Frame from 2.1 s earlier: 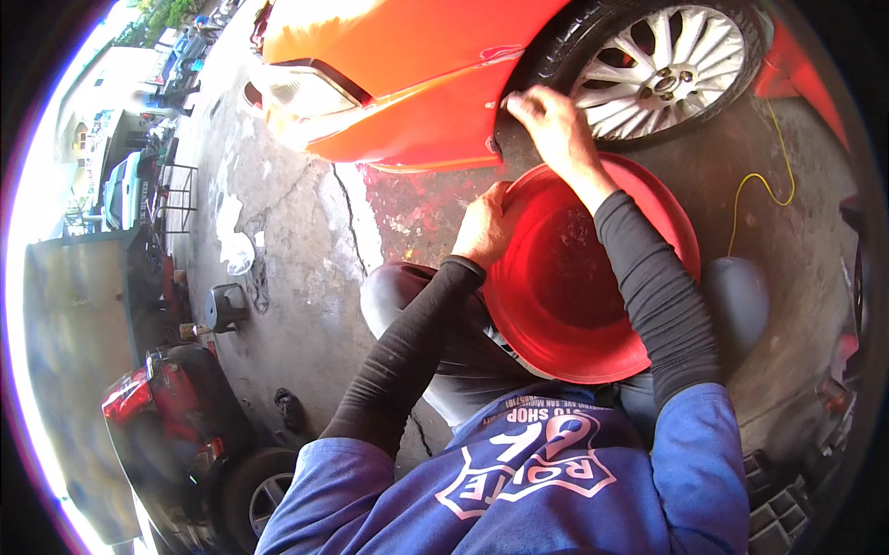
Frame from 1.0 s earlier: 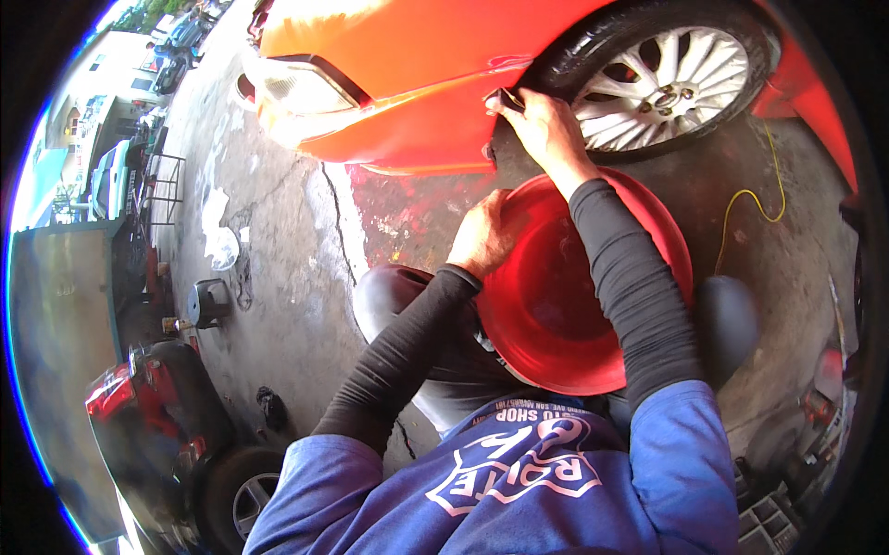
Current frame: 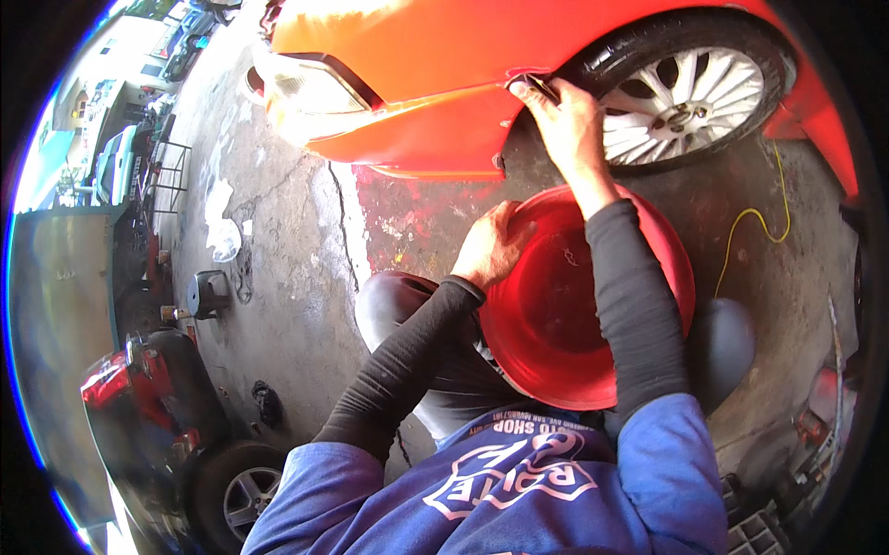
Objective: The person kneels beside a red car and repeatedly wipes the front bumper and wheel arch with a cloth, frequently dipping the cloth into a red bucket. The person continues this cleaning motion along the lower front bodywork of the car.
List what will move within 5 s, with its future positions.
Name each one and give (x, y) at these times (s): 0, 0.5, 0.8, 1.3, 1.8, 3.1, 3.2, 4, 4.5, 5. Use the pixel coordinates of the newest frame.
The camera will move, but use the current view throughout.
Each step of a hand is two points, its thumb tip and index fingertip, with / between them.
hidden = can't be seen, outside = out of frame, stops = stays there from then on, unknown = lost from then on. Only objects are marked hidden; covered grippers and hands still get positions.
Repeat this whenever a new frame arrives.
small dark folded cloth pad: (535, 86) (513, 106) (521, 95) (515, 100) (516, 104) (527, 118) (539, 116) (501, 126) (518, 130) (518, 108)
right hand: (513, 88)/(524, 94) (502, 114)/(522, 113) (510, 98)/(522, 99) (505, 104)/(523, 107) (506, 106)/(524, 108) (525, 119)/(544, 131) (540, 120)/(549, 131) (488, 130)/(495, 143) (508, 117)/(508, 139) (506, 115)/(506, 127)

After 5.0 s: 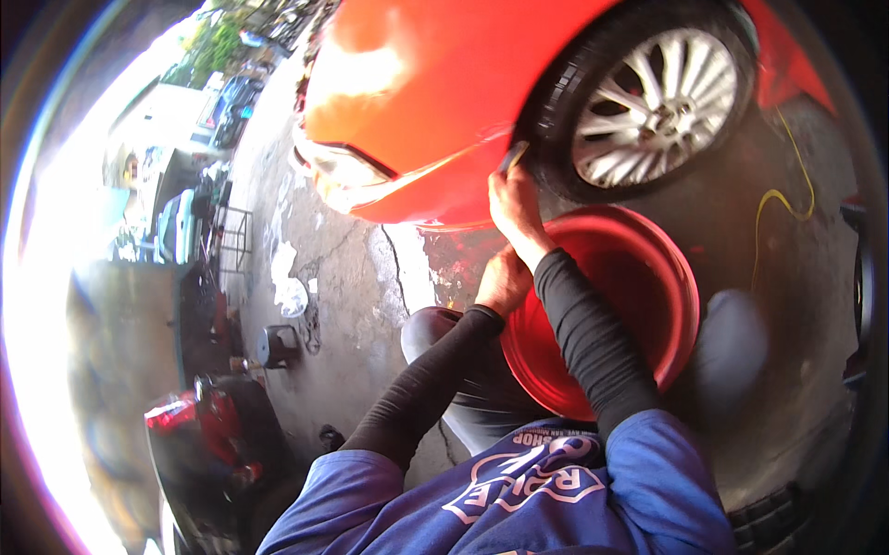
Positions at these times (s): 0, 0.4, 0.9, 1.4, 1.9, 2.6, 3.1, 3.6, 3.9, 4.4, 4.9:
small dark folded cloth pad: (513, 155) (525, 136) (523, 150) (517, 134) (567, 272) (564, 192) (536, 142) (541, 145) (538, 141) (538, 164) (540, 155)
left hand: (538, 260)/(527, 248) (530, 263)/(513, 245) (526, 266)/(514, 251) (535, 259)/(525, 246) (542, 256)/(534, 245) (563, 242)/(565, 228) (545, 275)/(535, 261) (572, 267)/(559, 226) (574, 273)/(559, 223) (576, 273)/(561, 223) (579, 271)/(565, 231)
right hand: (503, 164)/(507, 174) (534, 149)/(522, 167) (518, 153)/(526, 164) (508, 157)/(518, 164) (576, 269)/(583, 267) (558, 207)/(566, 196) (515, 142)/(533, 133) (519, 149)/(537, 148) (516, 144)/(536, 138) (526, 171)/(535, 159) (518, 151)/(536, 147)

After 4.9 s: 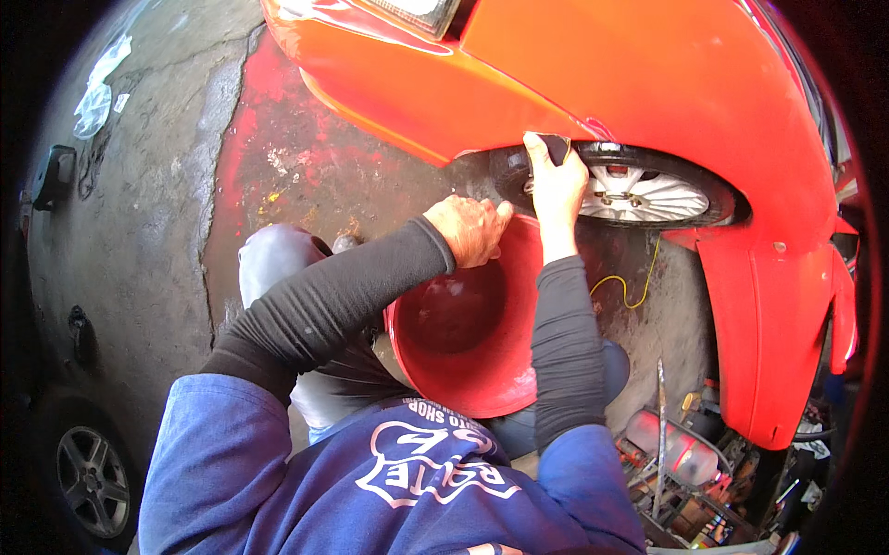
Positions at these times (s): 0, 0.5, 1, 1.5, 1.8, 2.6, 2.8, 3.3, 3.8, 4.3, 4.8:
small dark folded cloth pad: (550, 148) (584, 147) (566, 142) (549, 149) (532, 155) (555, 145) (565, 145) (557, 134) (536, 136) (542, 140) (563, 139)
right hand: (542, 130)/(547, 136) (576, 123)/(565, 133) (539, 125)/(539, 135) (530, 129)/(532, 143) (517, 136)/(526, 141) (544, 127)/(542, 134) (542, 123)/(537, 133) (530, 118)/(523, 150) (521, 122)/(525, 151) (529, 124)/(516, 146) (538, 125)/(535, 140)

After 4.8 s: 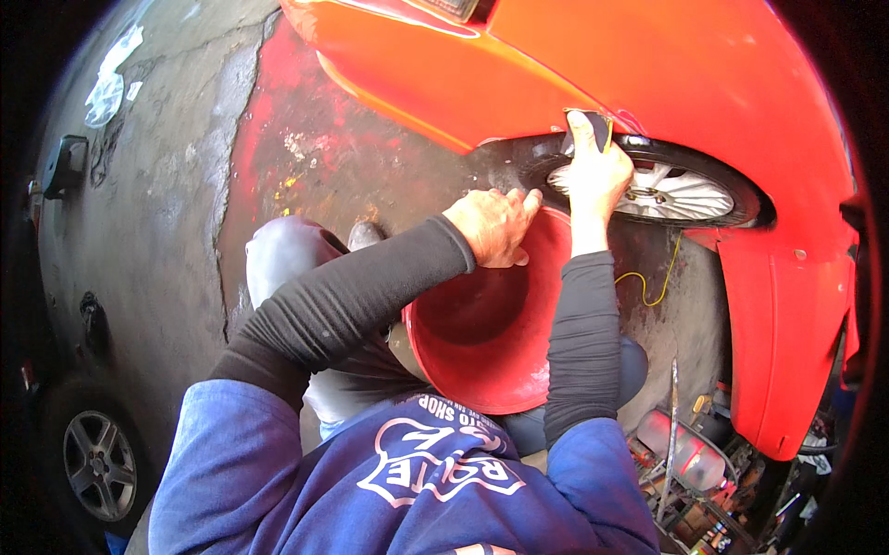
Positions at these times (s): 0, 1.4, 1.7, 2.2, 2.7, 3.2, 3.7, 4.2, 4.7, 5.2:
small dark folded cloth pad: (590, 130) (571, 142) (594, 143) (547, 220) (578, 181) (612, 136) (598, 128) (572, 126) (590, 126) (573, 125)
left hand: (519, 260)/(528, 194) (521, 264)/(529, 195) (521, 261)/(526, 193) (523, 217)/(520, 193) (528, 203)/(516, 192) (519, 172)/(510, 182) (529, 180)/(510, 189) stops
right hand: (565, 115)/(562, 130) (559, 133)/(566, 141) (579, 136)/(569, 141) (537, 221)/(531, 224) (437, 284)/(439, 273) (601, 112)/(592, 122) (573, 110)/(576, 119) (555, 117)/(561, 128) (586, 123)/(582, 131) (574, 111)/(567, 121)

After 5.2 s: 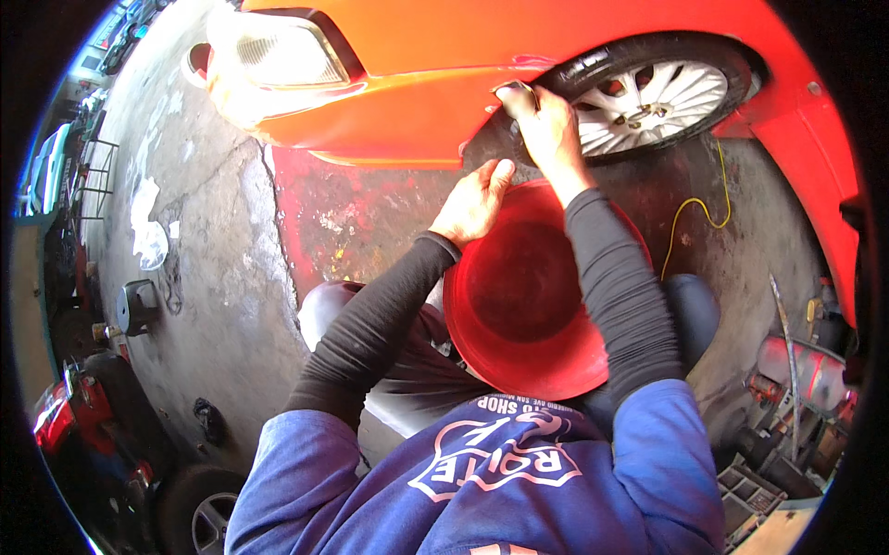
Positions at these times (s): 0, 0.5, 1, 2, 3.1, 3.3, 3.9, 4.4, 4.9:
small dark folded cloth pad: (514, 94) (517, 91) (495, 104) (542, 101) (500, 104) (485, 122) (513, 172) (534, 252) (527, 277)
left hand: (507, 166)/(505, 176) (506, 163)/(504, 179) (507, 164)/(505, 179) (511, 161)/(509, 179) (498, 157)/(504, 169) (500, 161)/(506, 174) (525, 193)/(505, 153) (530, 249)/(535, 244) (520, 281)/(524, 272)
right hand: (499, 83)/(512, 93) (494, 99)/(506, 106) (489, 103)/(504, 112) (514, 91)/(520, 101) (490, 99)/(500, 108) (473, 125)/(490, 131) (526, 172)/(537, 171) (560, 214)/(572, 196) (569, 216)/(579, 197)

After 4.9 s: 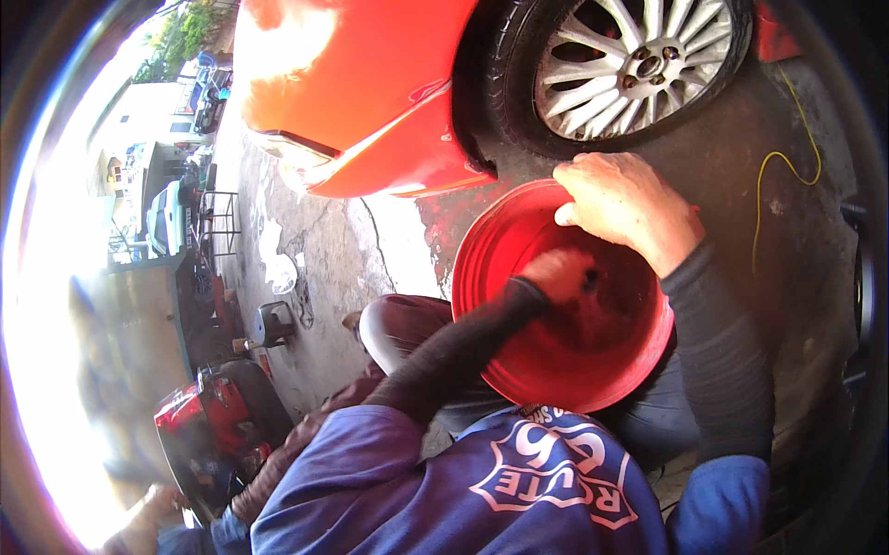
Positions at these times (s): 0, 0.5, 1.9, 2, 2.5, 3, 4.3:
small dark folded cloth pad: (589, 279) (424, 103) (433, 132) (435, 132) (426, 117) (427, 89) (444, 141)
left hand: (580, 284)/(586, 274) (438, 106)/(408, 107) (430, 128)/(430, 124) (443, 127)/(435, 123) (435, 117)/(413, 117) (436, 105)/(422, 97) (430, 130)/(431, 128)
right hand: (569, 216)/(581, 191) (551, 208)/(564, 186) (548, 210)/(561, 195) (549, 213)/(563, 198) (561, 216)/(577, 193) (563, 215)/(578, 194) (550, 214)/(566, 191)

